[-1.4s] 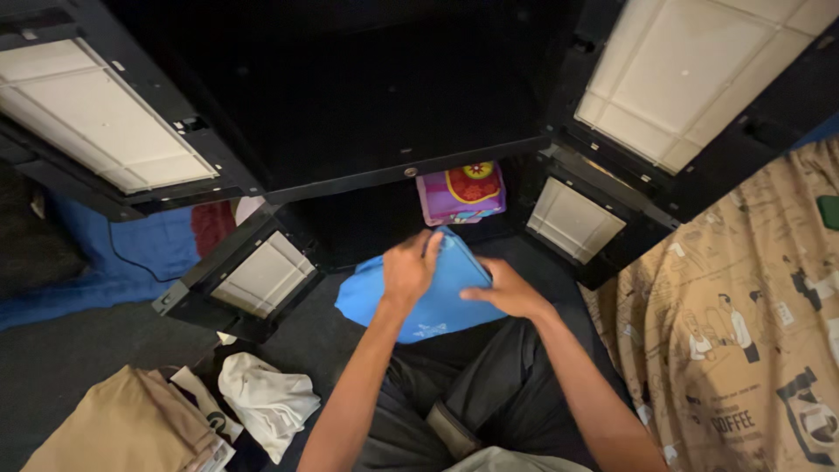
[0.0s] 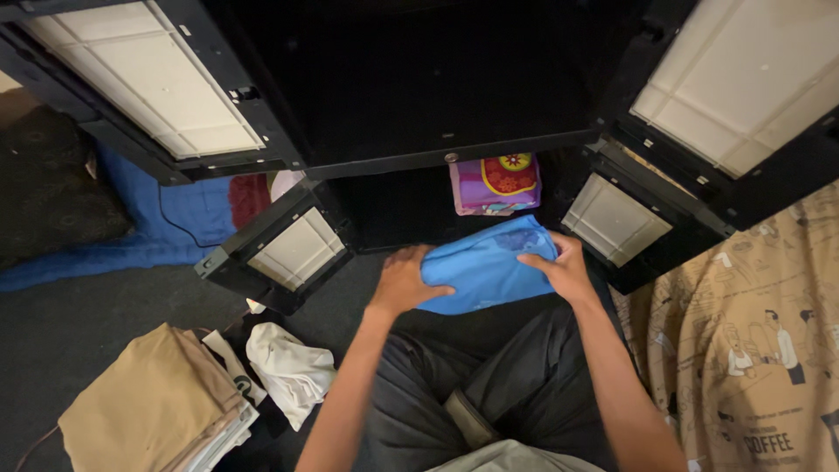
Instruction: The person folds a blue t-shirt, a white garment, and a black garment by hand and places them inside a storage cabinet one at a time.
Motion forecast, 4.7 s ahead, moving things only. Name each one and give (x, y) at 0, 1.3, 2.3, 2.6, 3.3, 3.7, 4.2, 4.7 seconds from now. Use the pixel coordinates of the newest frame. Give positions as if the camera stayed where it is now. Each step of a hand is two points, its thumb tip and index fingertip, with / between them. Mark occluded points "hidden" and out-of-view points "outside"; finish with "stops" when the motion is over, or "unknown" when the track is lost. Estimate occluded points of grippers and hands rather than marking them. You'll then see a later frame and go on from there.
blue Frozen t-shirt: (485, 266) (473, 282) (465, 278) (466, 281) (466, 282) (465, 280) (467, 274) (462, 284)
left hand: (449, 291)/(432, 250) (454, 287)/(446, 258) (439, 281)/(437, 257) (445, 287)/(440, 262) (442, 288)/(434, 265) (457, 295)/(457, 247) (427, 288)/(423, 256) (445, 248)/(415, 230)
right hand: (520, 258)/(523, 241) (458, 293)/(457, 256) (463, 292)/(460, 252) (470, 295)/(465, 254) (472, 295)/(465, 251) (473, 281)/(465, 263) (482, 278)/(469, 255) (470, 283)/(469, 257)

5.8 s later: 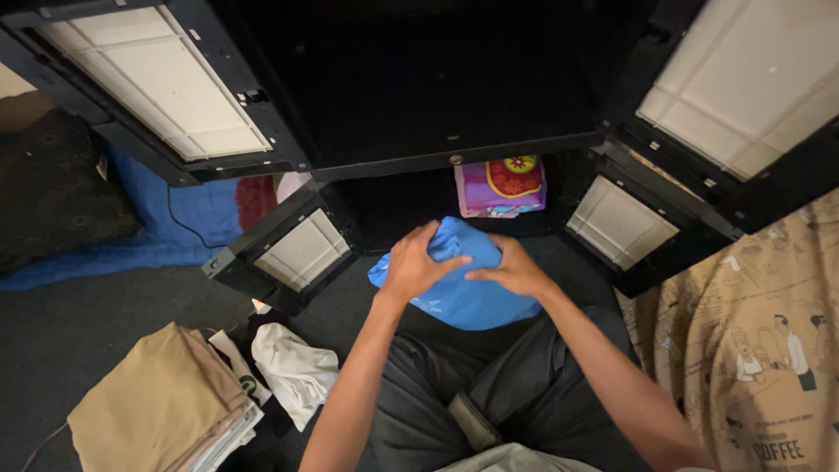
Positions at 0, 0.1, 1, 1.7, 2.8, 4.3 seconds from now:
blue Frozen t-shirt: (461, 279) (461, 280) (477, 278) (485, 273) (475, 289) (500, 253)
left hand: (469, 261)/(440, 226) (469, 271)/(441, 225) (448, 274)/(444, 263) (524, 276)/(489, 229) (526, 214)/(487, 177) (564, 336)/(524, 274)
right hand: (467, 278)/(465, 242) (470, 272)/(470, 242) (515, 240)/(505, 231) (521, 258)/(513, 236) (509, 262)/(499, 246) (538, 238)/(524, 239)

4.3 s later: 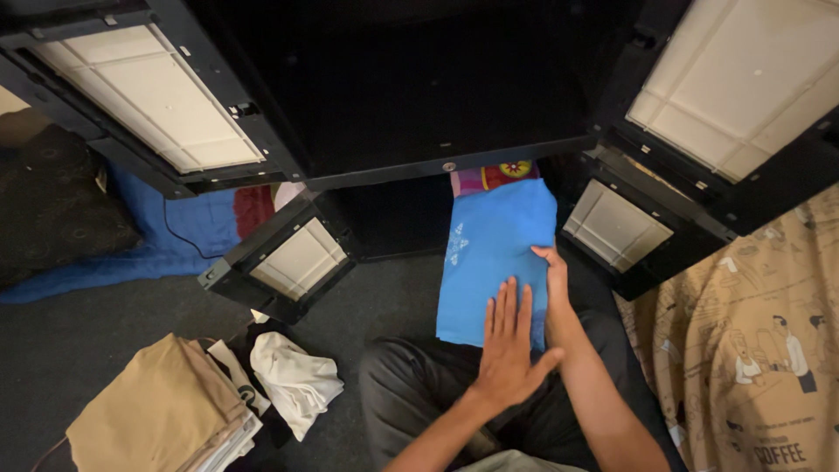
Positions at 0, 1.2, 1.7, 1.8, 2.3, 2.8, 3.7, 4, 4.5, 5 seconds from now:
blue Frozen t-shirt: (498, 265) (481, 280) (481, 281) (480, 280) (466, 288) (468, 289) (469, 301) (488, 285) (478, 280) (469, 288)
left hand: (563, 350)/(522, 287) (455, 272)/(448, 256) (457, 272)/(449, 254) (456, 272)/(448, 252) (458, 286)/(454, 254) (466, 292)/(456, 261) (484, 300)/(478, 251) (425, 301)/(415, 290) (425, 270)/(417, 257) (409, 264)/(410, 271)
right hand: (536, 249)/(523, 249) (506, 244)/(506, 237) (528, 226)/(520, 226) (537, 226)/(522, 230) (512, 295)/(507, 254) (496, 274)/(495, 255) (498, 281)/(496, 263) (522, 265)/(525, 252) (528, 248)/(533, 237) (531, 232)/(526, 245)

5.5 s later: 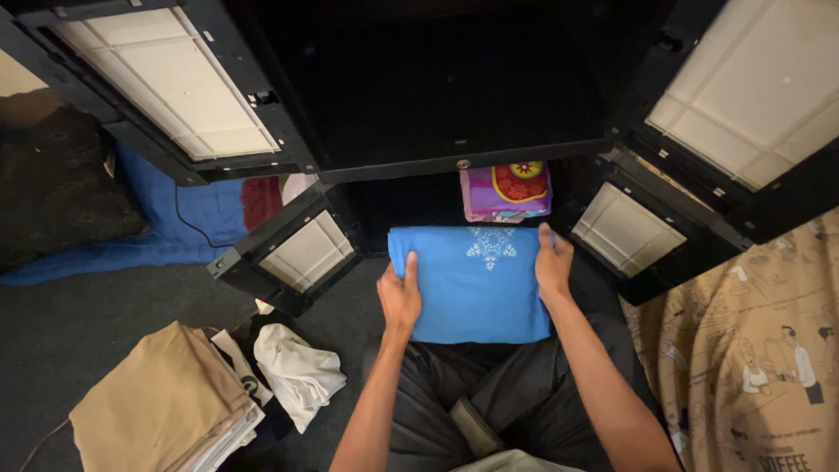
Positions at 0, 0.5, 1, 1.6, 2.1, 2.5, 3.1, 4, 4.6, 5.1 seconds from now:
blue Frozen t-shirt: (472, 285) (464, 297) (466, 292) (469, 294) (492, 280) (477, 283) (472, 306) (462, 278) (478, 279) (496, 260)
left hand: (411, 254)/(411, 259) (429, 241)/(429, 249) (466, 237)/(454, 239) (476, 247)/(458, 233) (439, 271)/(426, 250) (453, 253)/(434, 233) (438, 258)/(433, 249) (444, 250)/(423, 230) (515, 261)/(507, 247) (567, 299)/(528, 247)
right hand: (543, 226)/(538, 247) (504, 291)/(498, 283) (491, 296)/(487, 283) (479, 282)/(481, 265) (507, 269)/(510, 254) (505, 259)/(503, 246) (529, 217)/(507, 225) (493, 292)/(510, 259) (525, 277)/(499, 267) (568, 295)/(526, 255)

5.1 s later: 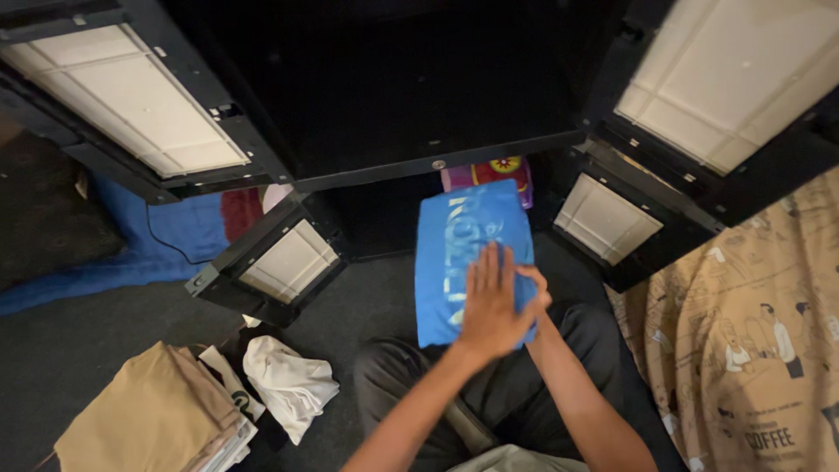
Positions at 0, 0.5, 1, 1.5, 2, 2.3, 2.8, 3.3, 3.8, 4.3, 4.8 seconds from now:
blue Frozen t-shirt: (473, 264) (469, 278) (480, 256) (470, 281) (473, 252) (465, 278) (476, 265) (475, 276) (472, 272) stops
left hand: (543, 298)/(503, 249) (524, 233)/(486, 201) (570, 333)/(525, 273) (531, 217)/(493, 185) (570, 334)/(524, 268) (522, 238)/(482, 199) (539, 330)/(507, 274) (455, 235)/(414, 218) (451, 281)/(424, 261) (447, 284)/(418, 264) (448, 294)/(419, 267)
right hand: (545, 294)/(503, 257) (525, 259)/(490, 258) (555, 267)/(528, 257) (520, 270)/(492, 271) (527, 278)/(527, 267) (508, 275)/(487, 268) (530, 279)/(503, 270) (518, 288)/(489, 269) (513, 265)/(495, 266) (488, 271)/(490, 260) (497, 253)/(492, 246)

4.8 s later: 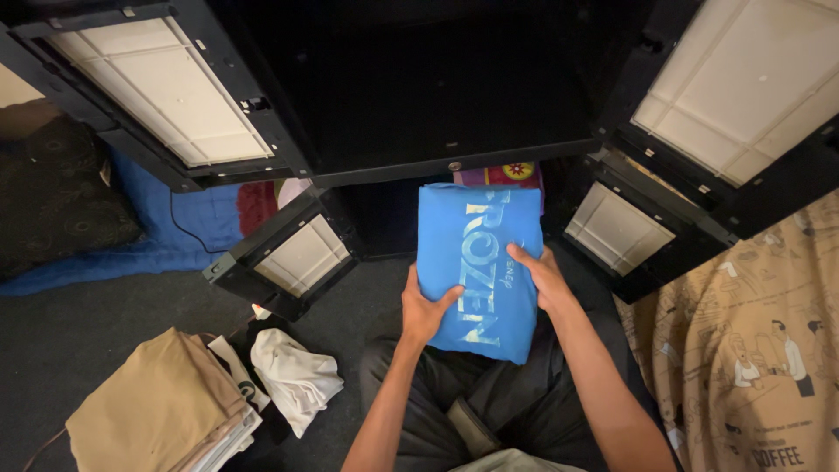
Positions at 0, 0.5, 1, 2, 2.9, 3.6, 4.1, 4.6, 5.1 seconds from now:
blue Frozen t-shirt: (480, 270) (473, 267) (469, 285) (485, 274) (475, 279) (449, 263) (474, 236) (508, 204) (483, 183)
left hand: (461, 288)/(432, 261) (439, 264)/(417, 226) (461, 279)/(448, 251) (440, 282)/(429, 266) (452, 274)/(441, 245) (417, 242)/(410, 240) (457, 234)/(435, 218) (494, 239)/(453, 215) (456, 195)/(431, 171)
right hand: (510, 248)/(505, 241) (489, 269)/(490, 247) (473, 282)/(476, 245) (496, 258)/(498, 245) (522, 231)/(512, 227) (493, 314)/(490, 284) (526, 260)/(527, 247) (550, 224)/(553, 211) (523, 198)/(528, 165)

